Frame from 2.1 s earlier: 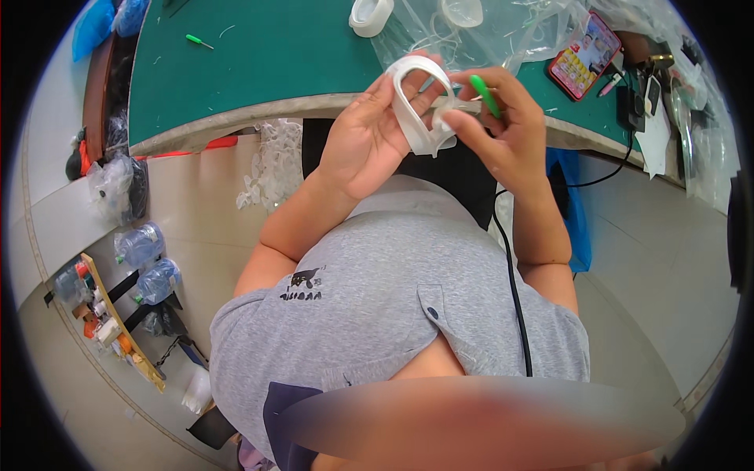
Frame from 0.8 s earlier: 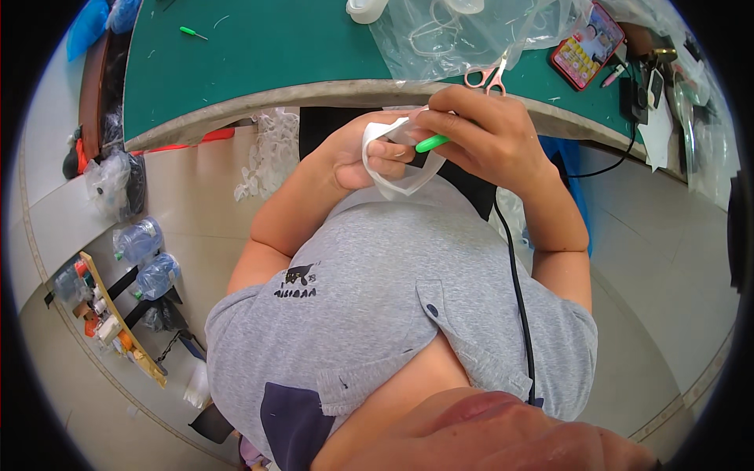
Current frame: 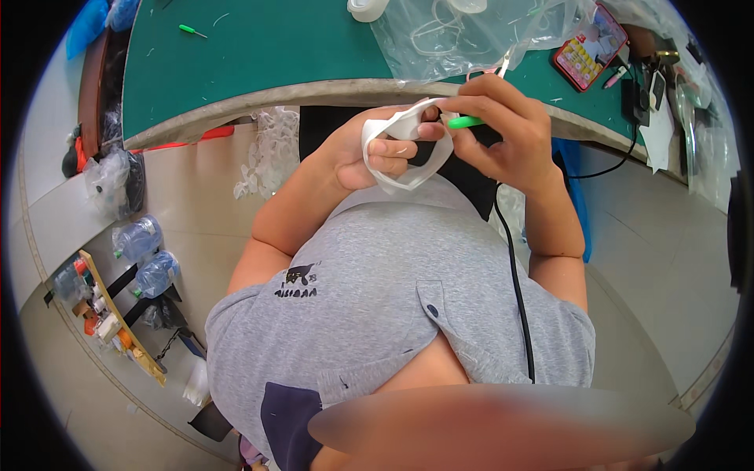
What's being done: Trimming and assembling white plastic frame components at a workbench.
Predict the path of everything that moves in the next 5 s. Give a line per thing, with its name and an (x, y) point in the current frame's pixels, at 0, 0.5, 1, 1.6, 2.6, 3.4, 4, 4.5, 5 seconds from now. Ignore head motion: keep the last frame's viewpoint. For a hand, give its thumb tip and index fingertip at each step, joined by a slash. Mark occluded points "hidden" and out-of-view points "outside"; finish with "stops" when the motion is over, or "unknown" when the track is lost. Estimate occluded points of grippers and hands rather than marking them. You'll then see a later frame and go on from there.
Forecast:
white plastic goggle frame: (406, 147) (405, 158) (400, 159) (402, 153) (411, 145) (398, 177) (374, 129) (372, 127) (382, 133)
green-handled trimming tool: (465, 121) (446, 133) (447, 143) (495, 96) (483, 93) (414, 153) (474, 134) (566, 98) (584, 99)
left hand: (413, 107)/(430, 116) (414, 112)/(428, 126) (416, 123)/(425, 134) (406, 118)/(426, 123) (405, 117)/(422, 120) (413, 124)/(422, 132) (373, 84)/(392, 85) (367, 75)/(385, 85) (380, 85)/(394, 94)
right hand: (459, 118)/(453, 104) (446, 127)/(438, 107) (451, 136)/(434, 115) (471, 104)/(469, 82) (455, 106)/(461, 96) (440, 143)/(419, 133) (465, 142)/(476, 131) (552, 92)/(563, 70) (582, 103)/(596, 72)

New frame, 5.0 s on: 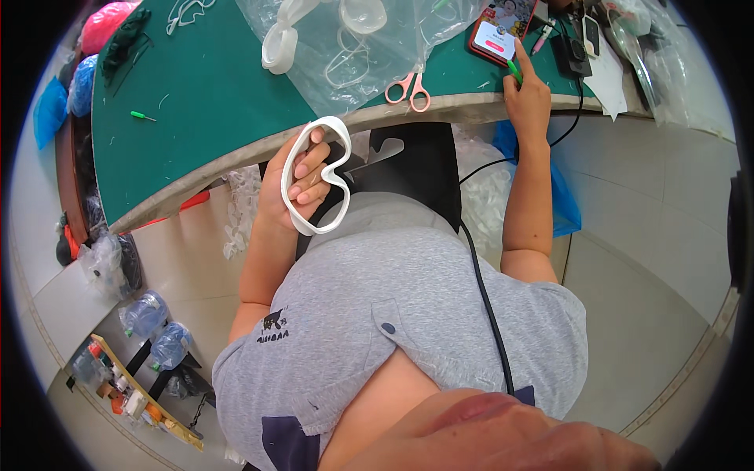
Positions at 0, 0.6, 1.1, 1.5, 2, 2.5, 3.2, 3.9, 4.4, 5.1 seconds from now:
white plastic goggle frame: (316, 175) (325, 170) (326, 169) (330, 167) (342, 151) (331, 119) (346, 120) (335, 126) (332, 121) (347, 124)
green-handled trimming tool: (515, 72) (487, 83) (519, 68) (491, 99) (422, 129) (394, 106) (401, 106) (415, 97) (430, 95) (424, 108)
left hand: (303, 132)/(315, 137) (309, 118)/(329, 126) (308, 118)/(326, 129) (308, 115)/(327, 128) (317, 121)/(343, 127) (308, 133)/(324, 81) (352, 144)/(332, 85) (358, 145)/(324, 85) (352, 152)/(318, 87) (330, 151)/(325, 93)
right hand: (515, 77)/(518, 41) (477, 75)/(486, 51) (516, 70)/(518, 39) (486, 86)/(482, 81) (401, 157)/(390, 124) (384, 116)/(370, 117) (377, 123)/(367, 121) (389, 110)/(387, 119) (409, 109)/(407, 89) (394, 123)/(394, 112)

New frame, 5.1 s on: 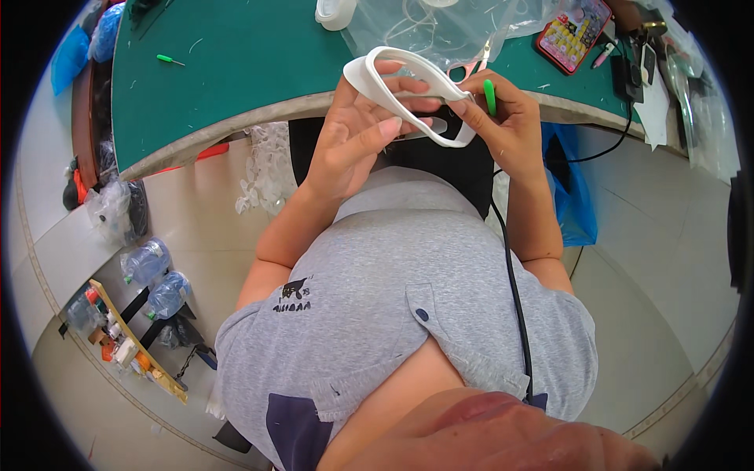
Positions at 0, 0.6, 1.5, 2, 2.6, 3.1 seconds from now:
white plastic goggle frame: (410, 97) (417, 107) (407, 158) (407, 153) (419, 119) (420, 131)
green-handled trimming tool: (490, 98) (487, 111) (432, 131) (450, 120) (492, 84) (461, 124)
left hand: (393, 123)/(394, 59) (357, 79)/(382, 83) (398, 92)/(422, 127) (394, 93)/(396, 131) (407, 104)/(437, 99) (419, 133)/(437, 134)
right hand: (457, 105)/(457, 94) (454, 124)/(456, 112) (439, 127)/(421, 103) (447, 113)/(436, 93) (480, 87)/(469, 72) (439, 135)/(445, 140)

